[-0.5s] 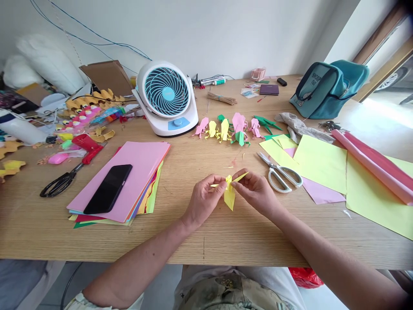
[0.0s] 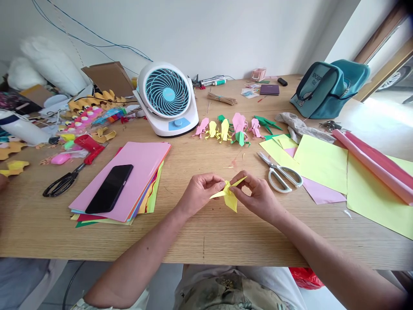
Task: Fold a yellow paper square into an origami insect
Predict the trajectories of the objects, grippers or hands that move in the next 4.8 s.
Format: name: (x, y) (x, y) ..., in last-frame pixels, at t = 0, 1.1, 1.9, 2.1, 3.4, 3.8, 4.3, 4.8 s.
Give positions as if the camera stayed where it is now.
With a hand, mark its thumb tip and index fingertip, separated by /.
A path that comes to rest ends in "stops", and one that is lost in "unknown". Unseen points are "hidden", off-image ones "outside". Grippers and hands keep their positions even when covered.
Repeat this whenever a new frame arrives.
yellow folded paper origami insect: (230, 195) (228, 194) (224, 199) (227, 196) (221, 193) (218, 191) stops
left hand: (229, 184)/(228, 188) (231, 185)/(230, 187) (229, 185)/(229, 191) (231, 189)/(233, 193) (230, 192)/(236, 195) (228, 189)/(230, 196) (226, 188)/(226, 193) (226, 186)/(226, 192)
right hand: (232, 188)/(232, 187) (228, 186)/(229, 183) (234, 180)/(232, 183) (236, 178)/(234, 186) (230, 189)/(231, 188) (233, 184)/(231, 185) (229, 188)/(231, 189) (230, 183)/(233, 187)

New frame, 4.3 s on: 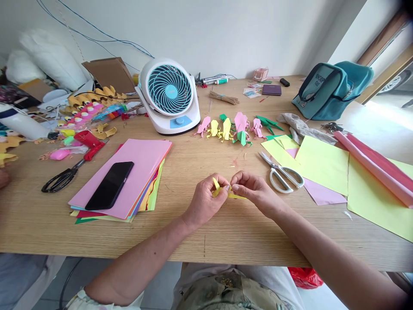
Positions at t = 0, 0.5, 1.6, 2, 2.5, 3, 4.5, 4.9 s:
yellow folded paper origami insect: (218, 189) (219, 189) (219, 200) (224, 194) (234, 186) (235, 190) (230, 183) (223, 180)
left hand: (228, 187)/(228, 192) (228, 185)/(228, 191) (226, 182)/(222, 189) (226, 179)/(228, 179) (228, 188)/(232, 188) (229, 192)/(234, 196) (235, 189)/(225, 189) (221, 181)/(222, 184)
right hand: (231, 187)/(233, 188) (233, 182)/(235, 186) (221, 199)/(222, 201) (224, 192)/(225, 195) (234, 185)/(233, 184) (238, 186)/(234, 184) (234, 185)/(235, 188) (231, 181)/(231, 183)

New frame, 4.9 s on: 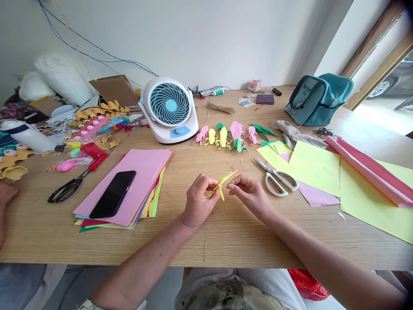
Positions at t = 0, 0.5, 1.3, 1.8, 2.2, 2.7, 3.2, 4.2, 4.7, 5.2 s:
yellow folded paper origami insect: (220, 185) (226, 181) (227, 194) (228, 185) (228, 185) (225, 186) (225, 187) (229, 190) stops
left hand: (218, 186)/(219, 189) (223, 189)/(224, 187) (234, 194)/(231, 191) (240, 184)/(235, 184) (237, 187)/(231, 192) (238, 184)/(231, 188) (239, 187)/(231, 192) (240, 194)/(236, 196) (235, 194)/(233, 198) (236, 193)/(233, 197)
right hand: (227, 186)/(228, 188) (226, 189)/(224, 187) (231, 190)/(233, 189) (239, 180)/(239, 182) (239, 183)/(239, 185) (246, 183)/(240, 182) (245, 190)/(237, 190) (241, 188)/(240, 189) (242, 193)/(240, 194) (236, 190)/(240, 191)

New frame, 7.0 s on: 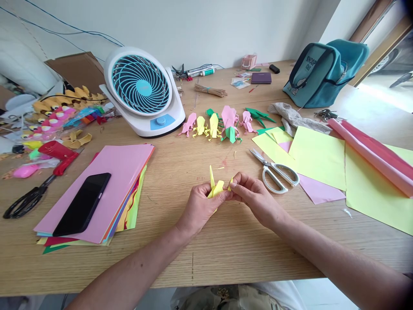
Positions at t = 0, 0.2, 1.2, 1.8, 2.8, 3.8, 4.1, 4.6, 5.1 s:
left hand: (233, 193)/(228, 196) (232, 191)/(227, 198) (230, 191)/(223, 194) (228, 190)/(224, 194) (224, 189)/(221, 196) (228, 189)/(221, 195) (229, 187)/(224, 187) (227, 184)/(224, 191) (225, 186)/(222, 189)
right hand: (229, 183)/(234, 190) (231, 182)/(236, 189) (237, 185)/(229, 180) (235, 188)/(230, 192) (232, 189)/(229, 192) (236, 178)/(235, 183) (228, 181)/(227, 185) (229, 183)/(233, 186) (234, 179)/(234, 178)

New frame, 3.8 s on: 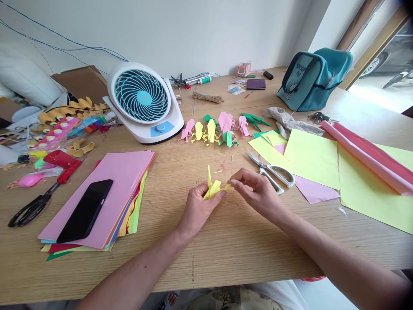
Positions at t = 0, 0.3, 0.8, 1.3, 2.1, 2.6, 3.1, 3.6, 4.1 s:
yellow folded paper origami insect: (214, 189) (211, 187) (219, 189) (219, 189) (221, 187) (221, 188) (222, 189) (226, 193) (226, 196)
left hand: (226, 191)/(220, 198) (227, 190)/(222, 190) (224, 187)/(222, 193) (223, 189)/(220, 192) (224, 190)/(219, 195) (225, 191)/(219, 196) (228, 193)/(219, 195) stops
right hand: (233, 181)/(232, 186) (225, 183)/(225, 188) (226, 186)/(231, 188) (231, 181)/(231, 181) (228, 182)/(230, 185) (227, 186)/(235, 191) (223, 193)/(226, 189) stops

